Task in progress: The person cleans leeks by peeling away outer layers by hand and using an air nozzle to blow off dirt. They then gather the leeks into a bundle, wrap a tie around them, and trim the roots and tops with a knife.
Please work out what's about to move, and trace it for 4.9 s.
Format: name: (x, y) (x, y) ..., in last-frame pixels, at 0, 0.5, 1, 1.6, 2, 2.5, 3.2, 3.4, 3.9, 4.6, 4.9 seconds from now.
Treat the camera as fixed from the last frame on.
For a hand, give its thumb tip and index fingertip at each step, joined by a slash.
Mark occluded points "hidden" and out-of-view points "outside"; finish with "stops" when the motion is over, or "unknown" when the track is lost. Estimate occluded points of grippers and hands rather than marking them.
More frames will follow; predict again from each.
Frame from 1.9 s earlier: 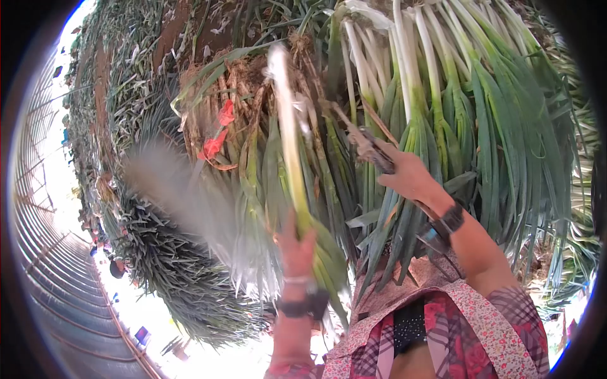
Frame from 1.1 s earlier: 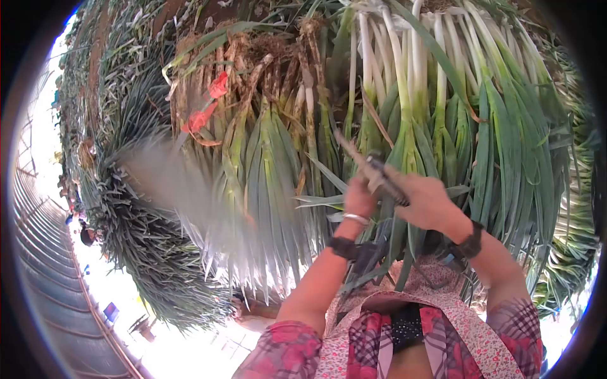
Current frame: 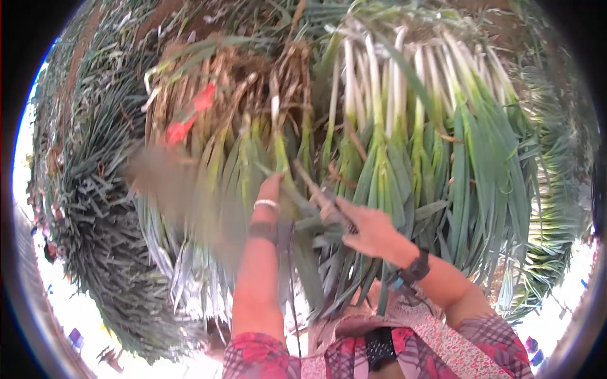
air nozzle gun: (332, 206) (318, 201) (302, 138) (301, 135) (287, 105) (328, 146) (422, 139) (420, 126) (364, 154) (305, 202) (306, 207)
leek: (282, 161) (279, 162) (284, 161) (285, 166) (286, 173) (265, 133) (365, 121) (396, 146) (381, 152) stops
leek: hidden hidden hidden hidden hidden hidden hidden hidden (279, 144) (262, 161) (269, 168)
left hand: (281, 174)/(286, 178) (269, 166)/(284, 166) (295, 187)/(274, 176) (302, 192)/(289, 179) (298, 185)/(284, 185) (279, 136)/(262, 133) (388, 160)/(358, 132) (412, 187)/(385, 153) (365, 196)/(353, 178) (282, 185)/(257, 178) (278, 182)/(266, 183)
right hand: (348, 239)/(341, 198) (342, 233)/(332, 195) (315, 163)/(311, 131) (316, 160)/(308, 129) (299, 125)/(296, 97) (349, 177)/(334, 137) (430, 176)/(433, 135) (429, 155)/(429, 120) (388, 174)/(380, 140) (326, 226)/(314, 189) (325, 235)/(316, 196)

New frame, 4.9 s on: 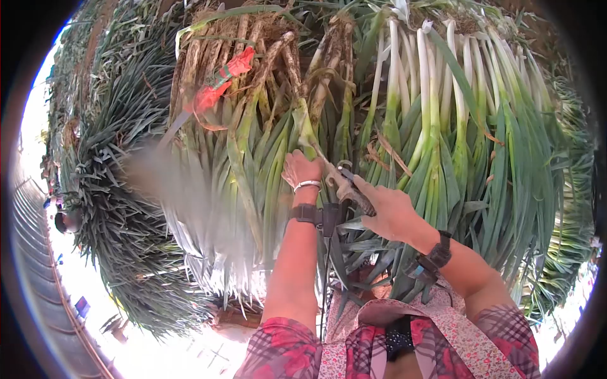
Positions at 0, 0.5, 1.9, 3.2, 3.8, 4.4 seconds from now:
air nozzle gun: (349, 188) (348, 202) (363, 225) (324, 121) (383, 140) (459, 148)
leek: (307, 142) (305, 151) (310, 177) (302, 188) (329, 159) (444, 133)
left hand: (315, 158)/(302, 157) (317, 177)/(298, 168) (318, 196)/(298, 183) (309, 206)/(292, 198) (345, 179)/(332, 154) (442, 165)/(437, 148)
right hand: (366, 219)/(360, 177) (365, 237)/(359, 193) (381, 256)/(372, 216) (340, 148)/(337, 112) (401, 185)/(394, 133) (463, 180)/(470, 135)

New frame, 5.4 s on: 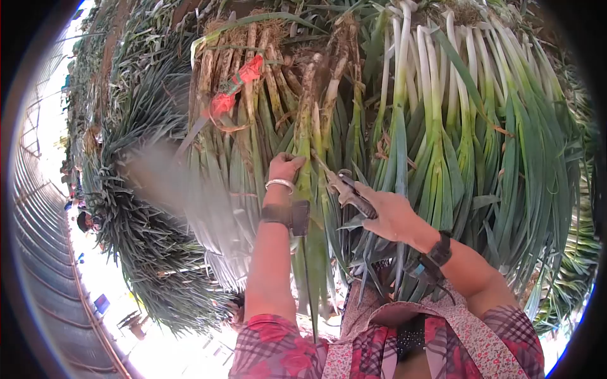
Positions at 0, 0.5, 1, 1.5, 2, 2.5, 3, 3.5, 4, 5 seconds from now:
air nozzle gun: (350, 192) (347, 190) (332, 156) (352, 163) (343, 191) (346, 169) (354, 167) (357, 134) (360, 123) (359, 127)
leek: (303, 156) (304, 163) (308, 169) (321, 177) (304, 179) (321, 182) (328, 193) (340, 192) (333, 196) (326, 196)
left hand: (304, 159)/(295, 160) (305, 173)/(297, 166) (316, 186)/(302, 178) (331, 208)/(313, 203) (250, 177)/(219, 164) (327, 196)/(315, 194) (333, 207)/(323, 200) (349, 200)/(332, 197) (341, 206)/(329, 200) (334, 207)/(325, 194)
right hand: (367, 229)/(359, 189) (362, 220)/(358, 181) (347, 186)/(343, 146) (365, 194)/(362, 154) (361, 219)/(354, 176) (358, 201)/(357, 159) (368, 202)/(367, 162) (369, 164)/(365, 125) (372, 151)/(367, 116) (374, 154)/(368, 118)

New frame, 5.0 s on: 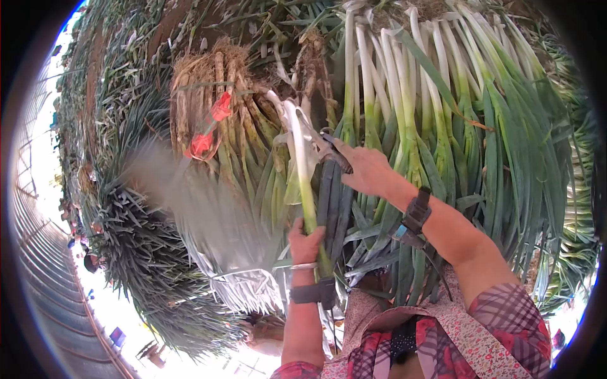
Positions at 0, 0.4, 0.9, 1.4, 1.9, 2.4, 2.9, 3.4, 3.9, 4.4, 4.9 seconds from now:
air nozzle gun: (331, 152) (435, 133) (443, 121) (428, 148) (365, 158) (340, 212) (329, 206) (304, 151) (318, 188) (426, 149) (344, 175)
leek: (348, 128) (348, 128) (348, 128) (367, 124) (358, 143) (344, 124) stops
leek: (310, 220) (316, 54) (436, 114) (422, 117) stops
leek: hidden hidden (302, 184) (302, 184) (302, 184) (307, 194) (303, 196) (304, 204) (281, 207) (381, 127) (343, 132)
left hand: (319, 229)/(310, 217) (348, 63)/(331, 51) (435, 151)/(424, 130) (387, 142)/(364, 134) (363, 185)/(350, 176) (312, 202)/(301, 203) (311, 206)/(296, 196) (312, 214)/(300, 203) (291, 214)/(282, 203) (387, 139)/(372, 126) (291, 162)/(277, 157)
right hand: (349, 176)/(339, 140) (439, 176)/(438, 127) (451, 157)/(452, 117) (442, 181)/(435, 136) (387, 183)/(377, 144) (360, 243)/(349, 208) (351, 233)/(337, 198) (324, 174)/(312, 141) (341, 216)/(327, 178) (428, 180)/(437, 133) (362, 207)/(350, 173)

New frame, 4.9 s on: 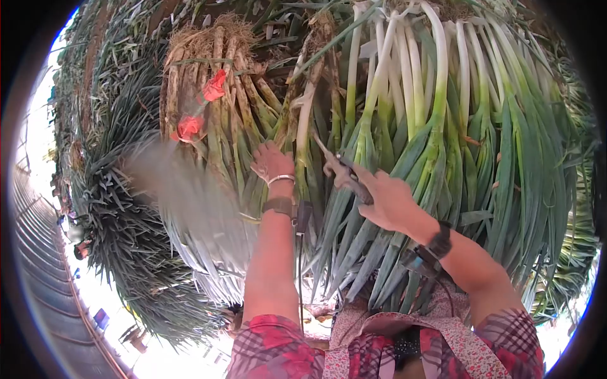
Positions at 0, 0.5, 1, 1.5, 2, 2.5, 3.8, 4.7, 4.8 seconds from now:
air nozzle gun: (347, 175) (336, 177) (317, 163) (311, 116) (323, 150) (476, 141) (344, 134) (340, 118) (340, 107)
leek: (283, 142) (295, 156) (294, 202) (300, 202) (284, 209) (397, 137) (336, 124) stops
leek: (303, 161) (303, 161) (303, 161) (303, 161) (303, 161) (303, 161) (306, 185) (306, 170) (307, 173)
left hand: (288, 153)/(272, 147) (300, 157)/(286, 156) (302, 206)/(291, 204) (307, 215)/(296, 213) (293, 218)/(286, 209) (387, 156)/(371, 137) (280, 164)/(271, 159) (319, 181)/(302, 174) (317, 182)/(304, 174)
right hand: (365, 213)/(355, 173) (351, 214)/(346, 175) (331, 192)/(328, 153) (326, 142)/(323, 109) (343, 182)/(329, 142) (476, 177)/(488, 126) (359, 163)/(353, 124) (354, 148)/(354, 109) (354, 137)/(353, 101)

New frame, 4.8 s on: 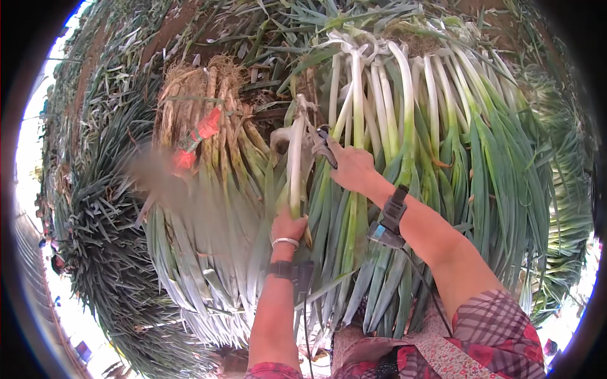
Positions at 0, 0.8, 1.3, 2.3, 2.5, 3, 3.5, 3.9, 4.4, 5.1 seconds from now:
air nozzle gun: (323, 145) (394, 149) (403, 166) (326, 205) (322, 192) (319, 174) (309, 177) (300, 147) (299, 140) (442, 146)
leek: (294, 208) (304, 71) (397, 162) (366, 173) stops
leek: hidden (294, 151) (294, 151) (294, 151) (290, 165) (290, 165) (287, 180) (289, 192) (285, 196) (399, 156)
left hand: (304, 218)/(290, 211) (297, 88)/(295, 88) (406, 186)/(389, 178) (292, 181)/(283, 174) (296, 178)/(282, 171) (292, 181)/(285, 175) (293, 195)/(285, 190) (296, 207)/(288, 202) (293, 210)/(285, 203) (398, 183)/(390, 177)
right hand: (337, 172)/(334, 139) (403, 183)/(400, 142) (420, 188)/(409, 150) (346, 226)/(332, 196) (342, 219)/(330, 186) (335, 199)/(328, 165) (327, 203)/(318, 167) (315, 171)/(309, 138) (317, 159)/(309, 133) (451, 179)/(451, 134)

